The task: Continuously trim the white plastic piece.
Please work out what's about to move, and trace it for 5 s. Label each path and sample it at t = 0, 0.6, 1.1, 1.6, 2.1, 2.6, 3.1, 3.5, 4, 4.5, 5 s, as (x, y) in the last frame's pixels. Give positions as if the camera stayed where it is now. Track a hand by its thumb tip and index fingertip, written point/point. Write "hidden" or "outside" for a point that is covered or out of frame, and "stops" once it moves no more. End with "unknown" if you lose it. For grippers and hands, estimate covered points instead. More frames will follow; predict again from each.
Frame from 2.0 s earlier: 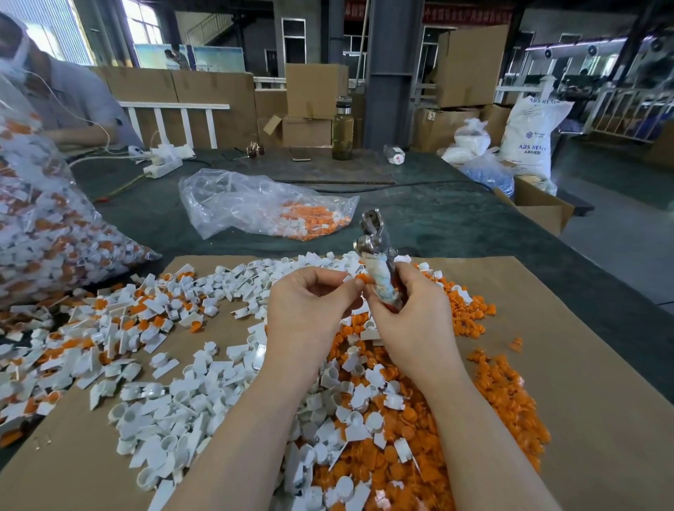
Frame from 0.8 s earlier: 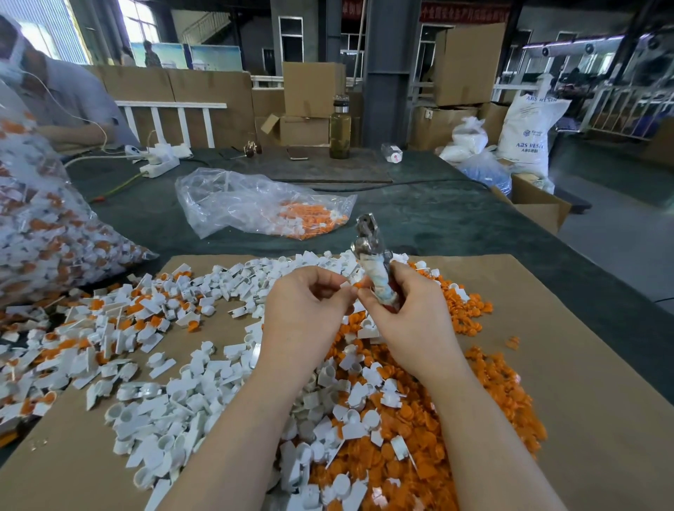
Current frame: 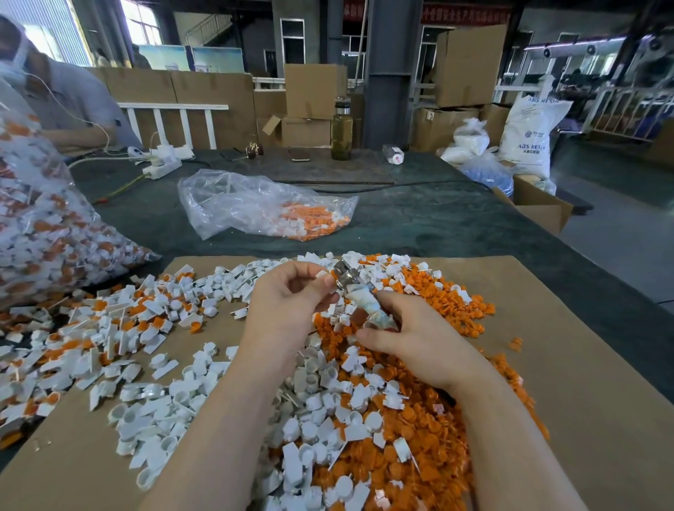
metal pliers with taped handle: (361, 296) (358, 296) (396, 273) (396, 278) (388, 282) (386, 281) (377, 272) (376, 271) (383, 268) (391, 265) (400, 259)
small white and orange plastic piece: hidden hidden hidden hidden hidden hidden (353, 303) (354, 297) (357, 294) (359, 290) (362, 286)
left hand: (327, 278)/(328, 277) (322, 276)/(326, 274) (191, 291)/(200, 283) (215, 263)/(212, 262) (333, 343)/(345, 341) (346, 323)/(347, 319) (352, 309)/(352, 293) (348, 301)/(355, 288) (337, 299)/(345, 288) (361, 360)/(350, 356) (354, 290)/(352, 291)
right hand: (350, 330)/(353, 319) (351, 326)/(353, 325) (384, 295)/(389, 302) (387, 296)/(400, 314) (381, 305)/(395, 314) (374, 304)/(388, 313) (358, 297)/(361, 300) (359, 295)/(360, 290) (362, 292)/(366, 288) (371, 293)/(371, 287) (371, 277)/(374, 278)

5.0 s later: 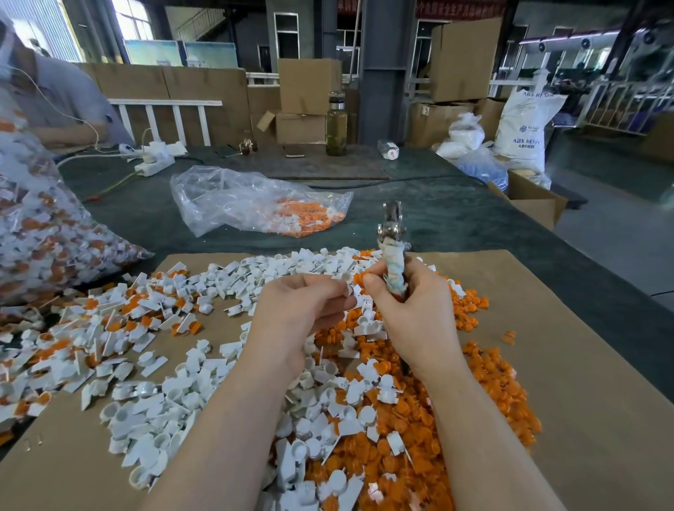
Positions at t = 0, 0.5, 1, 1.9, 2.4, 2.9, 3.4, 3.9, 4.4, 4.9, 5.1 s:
metal pliers with taped handle: (393, 253) (385, 255) (368, 261) (377, 260) (371, 263) (360, 287) (355, 290) (365, 281) (388, 271) (384, 271) (380, 274)
small white and orange plastic piece: (355, 281) (356, 274) (349, 277) (346, 277) (350, 283) (324, 266) (322, 265) (216, 270) hidden hidden hidden
left hand: (347, 285)/(345, 286) (357, 283)/(352, 283) (354, 275)/(345, 280) (344, 273)/(340, 280) (350, 277)/(345, 283) (323, 263)/(325, 267) (320, 264)/(324, 268) (220, 272)/(227, 268) (164, 281)/(170, 275) (328, 329)/(338, 325) (328, 335)/(333, 331)
right hand: (364, 272)/(367, 272) (357, 271)/(372, 272) (354, 287)/(359, 281) (355, 282)/(358, 277) (351, 285)/(356, 272) (346, 322)/(351, 317) (347, 323)/(341, 322) (356, 307)/(365, 308) (378, 293)/(386, 299) (375, 296)/(386, 302) (368, 300)/(382, 307)

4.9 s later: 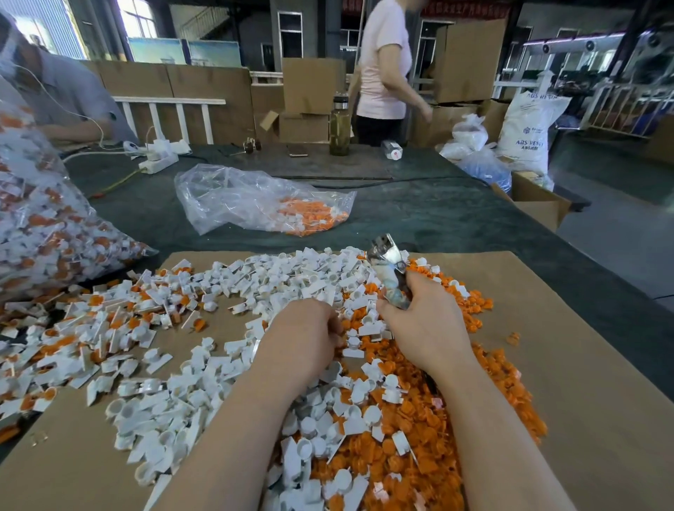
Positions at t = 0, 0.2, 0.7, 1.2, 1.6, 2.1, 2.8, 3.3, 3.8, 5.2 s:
metal pliers with taped handle: (389, 272) (385, 275) (370, 280) (376, 277) (376, 277) (387, 263) (388, 258) (390, 256) (384, 262) (363, 282)
small white and orange plastic piece: hidden hidden hidden hidden hidden hidden (355, 276) (365, 276) (349, 274) (273, 256)
left hand: (332, 328)/(342, 324) (333, 334)/(337, 331) (359, 314)/(357, 308) (362, 354)/(364, 340) (357, 350)/(359, 346) (349, 282)/(351, 279) (354, 280)/(350, 276) (369, 279)/(373, 275) (350, 272)/(346, 274) (279, 263)/(280, 260)
right hand: (380, 296)/(391, 303) (373, 300)/(386, 307) (359, 305)/(370, 305) (367, 300)/(379, 305) (366, 299)/(379, 307) (367, 283)/(373, 288) (363, 276)/(378, 274) (367, 276)/(380, 275) (365, 292)/(364, 282) (356, 310)/(358, 309)

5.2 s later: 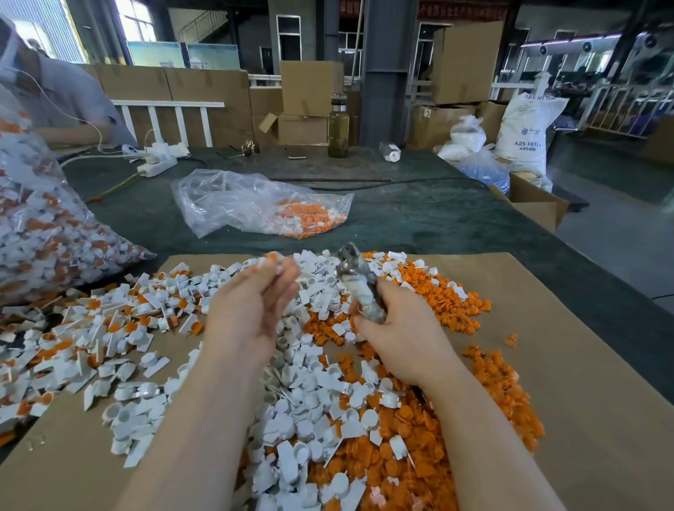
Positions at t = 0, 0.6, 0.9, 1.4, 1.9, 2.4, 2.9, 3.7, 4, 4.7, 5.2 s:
metal pliers with taped handle: (360, 284) (400, 266) (392, 269) (385, 271) (376, 277) (374, 269) (387, 263) (383, 265) stops
small white and orange plastic piece: hidden hidden hidden hidden hidden hidden hidden hidden (323, 277) (331, 275) (348, 279)
left hand: (275, 265)/(277, 263) (166, 265)/(173, 269) (330, 315)/(335, 311) (326, 329)/(337, 328) (341, 307)/(331, 296) (341, 297)/(333, 282) (322, 287)/(320, 281) (326, 285)/(321, 292) (331, 282)/(322, 276) (342, 276)/(333, 268) (346, 280)/(338, 278)
right hand: (353, 313)/(355, 311) (384, 287)/(388, 293) (378, 294)/(386, 299) (377, 301)/(381, 303) (365, 301)/(375, 310) (353, 290)/(357, 290) (359, 280)/(366, 285) (359, 286)/(364, 283) (358, 281)/(368, 288) (357, 281)/(366, 285) (359, 280)/(367, 282)

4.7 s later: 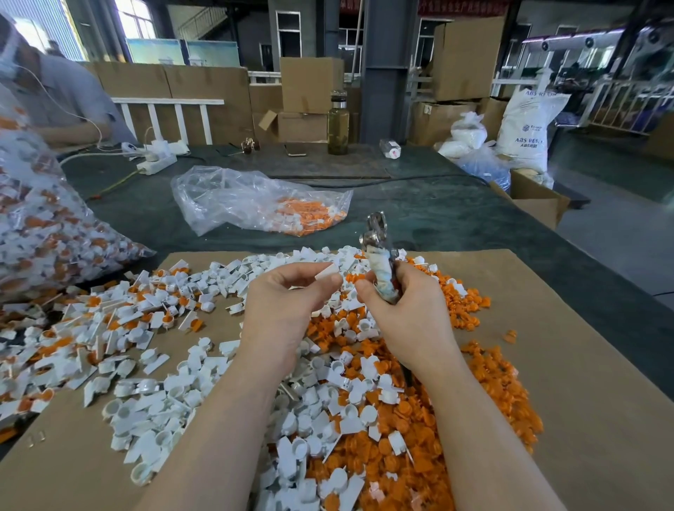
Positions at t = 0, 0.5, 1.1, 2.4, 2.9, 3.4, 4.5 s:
metal pliers with taped handle: (381, 259) (381, 258) (387, 255) (381, 260) (363, 284) (354, 285) (353, 325)
small white and orange plastic piece: (330, 271) (347, 275) (358, 274) (345, 272) (329, 257) (323, 255) hidden
left hand: (341, 272)/(331, 264) (345, 277)/(336, 274) (361, 279)/(361, 276) (345, 271)/(339, 275) (330, 262)/(328, 265) (324, 262)/(324, 264) (182, 257)/(190, 250)
right hand: (355, 277)/(364, 281) (357, 276)/(366, 278) (362, 275)/(375, 281) (355, 278)/(361, 284) (343, 319)/(344, 312) (346, 317)/(337, 316) (335, 355)/(355, 309)

